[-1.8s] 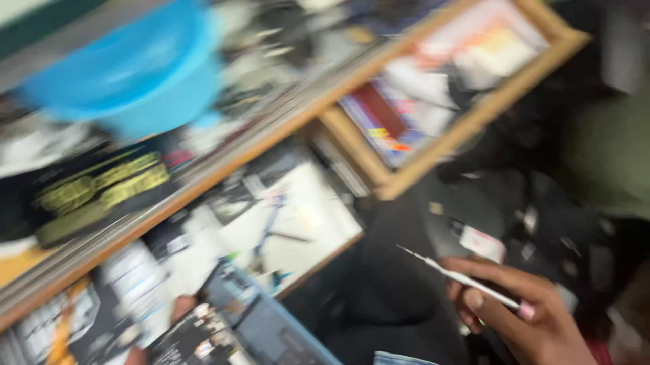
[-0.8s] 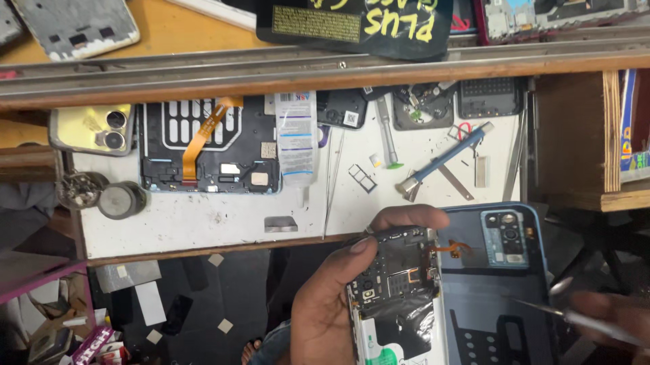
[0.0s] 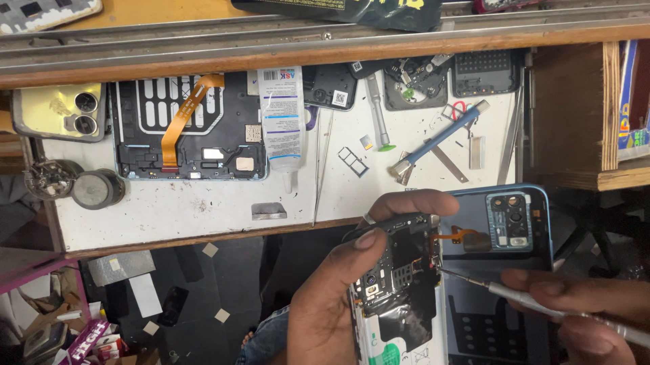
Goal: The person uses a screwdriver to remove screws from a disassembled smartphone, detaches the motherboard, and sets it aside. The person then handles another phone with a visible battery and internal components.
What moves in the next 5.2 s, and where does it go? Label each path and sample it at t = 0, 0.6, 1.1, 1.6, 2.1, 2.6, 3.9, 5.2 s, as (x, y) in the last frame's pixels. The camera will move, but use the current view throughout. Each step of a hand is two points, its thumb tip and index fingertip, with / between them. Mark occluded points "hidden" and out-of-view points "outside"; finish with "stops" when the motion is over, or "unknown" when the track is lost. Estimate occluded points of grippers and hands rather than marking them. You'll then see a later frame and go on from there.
opened smartphone with attached blue back cover: (429, 290) (426, 287) (419, 282) (395, 271) (380, 260) (380, 256) (378, 263) (376, 264)
silver precision screwdriver with pink cap: (548, 306) (555, 304) (550, 304) (522, 271) (475, 232) (479, 230) (489, 251) (507, 242)
left hand: (366, 222)/(445, 198) (362, 225)/(436, 204) (368, 223)/(437, 201) (338, 206)/(399, 182) (325, 189)/(380, 170) (323, 191)/(375, 168) (319, 188)/(380, 170) (314, 193)/(375, 172)
right hand: (543, 300)/(516, 305) (587, 288)/(555, 274) (553, 291)/(535, 286) (509, 252)/(509, 263) (467, 226)/(491, 220) (463, 232)/(492, 217) (492, 249)/(505, 234) (474, 250)/(491, 237)

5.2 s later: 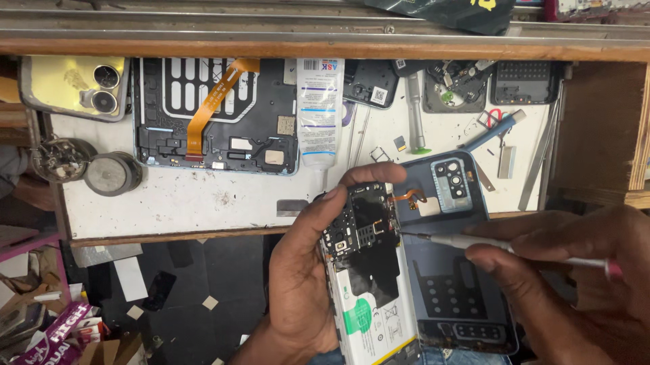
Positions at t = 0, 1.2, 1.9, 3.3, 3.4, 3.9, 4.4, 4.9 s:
opened smartphone with attached blue back cover: (392, 266) (386, 263) (391, 264) (383, 257) (383, 256) (378, 254) (345, 278) (338, 281)
silver precision screwdriver with pink cap: (513, 249) (487, 240) (499, 237) (495, 222) (490, 221) (508, 220) (569, 157) (497, 139)
left hand: (333, 190)/(395, 172) (329, 188)/(387, 175) (332, 185)/(395, 169) (319, 184)/(378, 166) (316, 187)/(374, 170) (310, 183)/(372, 166) (286, 215)/(343, 196) (276, 227)/(328, 208)
right hand: (480, 255)/(497, 243) (480, 246)/(499, 226) (490, 240)/(517, 218) (470, 230)/(515, 194) (474, 229)/(513, 192) (496, 214)/(532, 186) (558, 153)/(541, 147) (502, 123)/(509, 120)

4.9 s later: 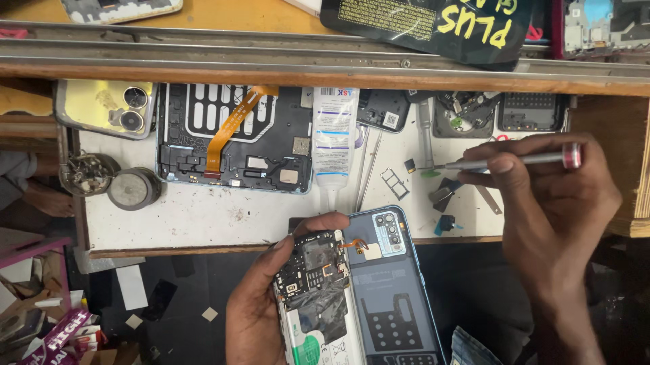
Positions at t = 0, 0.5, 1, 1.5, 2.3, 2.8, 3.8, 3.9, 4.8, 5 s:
opened smartphone with attached blue back cover: (343, 298) (343, 293) (348, 291) (350, 289) (348, 286) (349, 286) (344, 286) (343, 285) (395, 280) (401, 283)
silver precision screwdriver with pink cap: (503, 162) (490, 162) (486, 163) (488, 158) (521, 151) (492, 175) (494, 163) (506, 163) (485, 329) (439, 326)
left hand: (283, 241)/(334, 224) (284, 230)/(337, 215) (288, 227)/(344, 212) (288, 226)/(345, 210) (285, 224)/(344, 206) (285, 223)/(343, 205) (278, 224)/(338, 208) (277, 224)/(335, 207) (326, 214)/(386, 194) (329, 218)/(390, 194)
right hand: (508, 147)/(514, 144) (496, 152)/(493, 151) (506, 157)/(486, 150) (465, 163)/(468, 150) (512, 155)/(505, 147) (478, 184)/(482, 186) (478, 172)/(470, 176) (486, 172)/(477, 174) (486, 353)/(468, 324) (450, 335)/(445, 300)

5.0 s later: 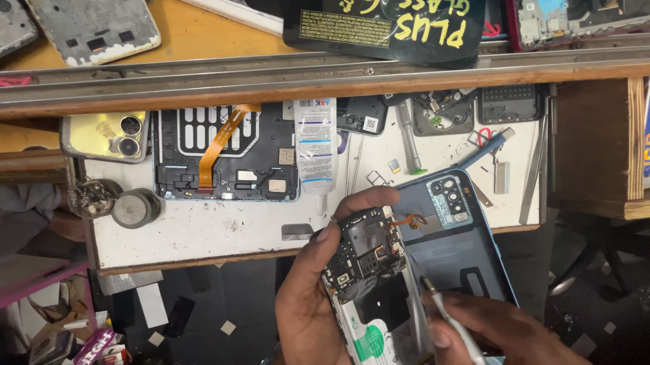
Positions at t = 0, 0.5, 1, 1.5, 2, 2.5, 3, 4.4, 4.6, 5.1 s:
opened smartphone with attached blue back cover: (400, 282) (407, 286) (409, 289) (409, 287) (406, 285) (414, 295) (420, 299) (418, 294) (419, 293) (423, 297)
silver precision screwdriver with pink cap: (457, 326) (464, 328) (468, 331) (472, 330) (583, 334) (561, 289) (560, 284) (557, 272) (556, 270) (556, 232)
left hand: (324, 223)/(385, 195) (325, 234)/(394, 203) (327, 242)/(399, 208) (324, 239)/(394, 206) (324, 223)/(397, 199) (333, 237)/(410, 215) (340, 247)/(422, 229) (342, 235)/(415, 209) (346, 236)/(419, 210) (359, 236)/(434, 213)
right hand: (468, 335)/(461, 299) (470, 343)/(454, 309) (456, 336)/(449, 317) (466, 326)/(466, 314) (561, 301)/(536, 280) (568, 289)/(534, 270) (573, 287)/(535, 267) (545, 265)/(544, 272) (542, 269)/(535, 267) (528, 248)/(537, 244)

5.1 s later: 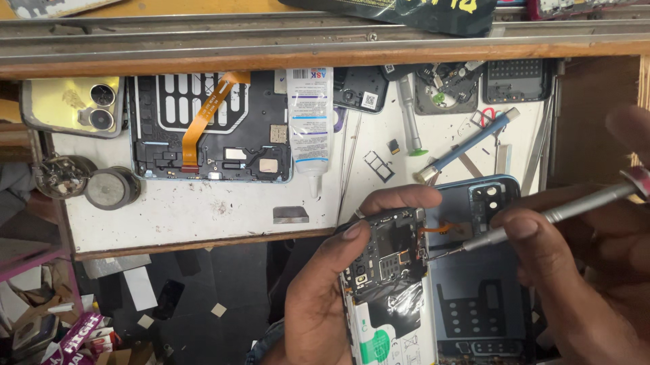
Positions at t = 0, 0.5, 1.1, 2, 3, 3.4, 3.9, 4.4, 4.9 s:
opened smartphone with attached blue back cover: (418, 282) (417, 280) (416, 279) (406, 266) (405, 265) (403, 263) (405, 262) (405, 266) (337, 274)
silver precision screwdriver with pink cap: (548, 217) (554, 222) (551, 221) (533, 304) (523, 298) (533, 286) (484, 259) (469, 258) (498, 204)
left hand: (354, 220)/(432, 197) (350, 219)/(424, 196) (349, 219)/(423, 196) (325, 203)/(391, 178) (324, 199)/(390, 170) (324, 196)/(388, 168) (339, 197)/(400, 170) (340, 202)/(400, 175) (267, 229)/(314, 208)
right hand: (520, 233)/(528, 229) (533, 214)/(518, 224) (511, 204)/(514, 215) (566, 317)/(511, 294) (563, 314)/(538, 316) (562, 309)/(532, 278) (461, 256)/(459, 220) (440, 248)/(438, 214) (464, 195)/(465, 181)

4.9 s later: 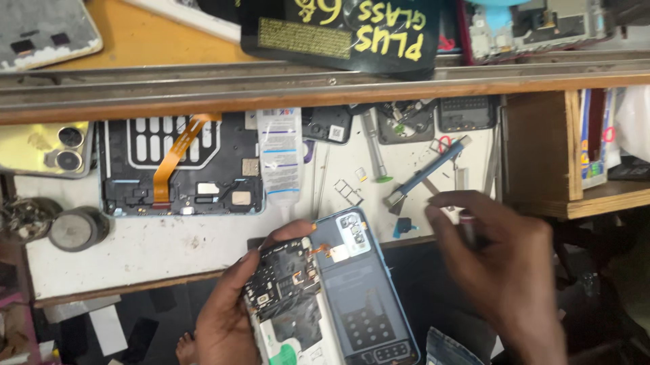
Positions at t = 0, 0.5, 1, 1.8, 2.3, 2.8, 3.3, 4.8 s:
opened smartphone with attached blue back cover: (317, 299) (305, 301) (305, 299) (320, 293) (350, 292) (371, 297) (369, 298) (382, 299)
silver precision screwdriver with pink cap: (465, 221) (395, 207) (394, 206) (420, 200) (538, 265) (496, 288) (485, 273) (492, 261)
left hand: (244, 258)/(292, 234) (234, 260)/(284, 239) (233, 253)/(279, 228) (243, 254)/(295, 227) (273, 248)/(328, 222) (297, 247)/(359, 221) (293, 248)/(351, 223) (305, 245)/(366, 220)
right hand: (434, 214)/(434, 200) (378, 202)/(380, 191) (376, 202)/(378, 192) (403, 196)/(402, 187) (577, 256)/(558, 248) (476, 278)/(487, 267) (477, 266)/(536, 227) (523, 242)/(552, 204)

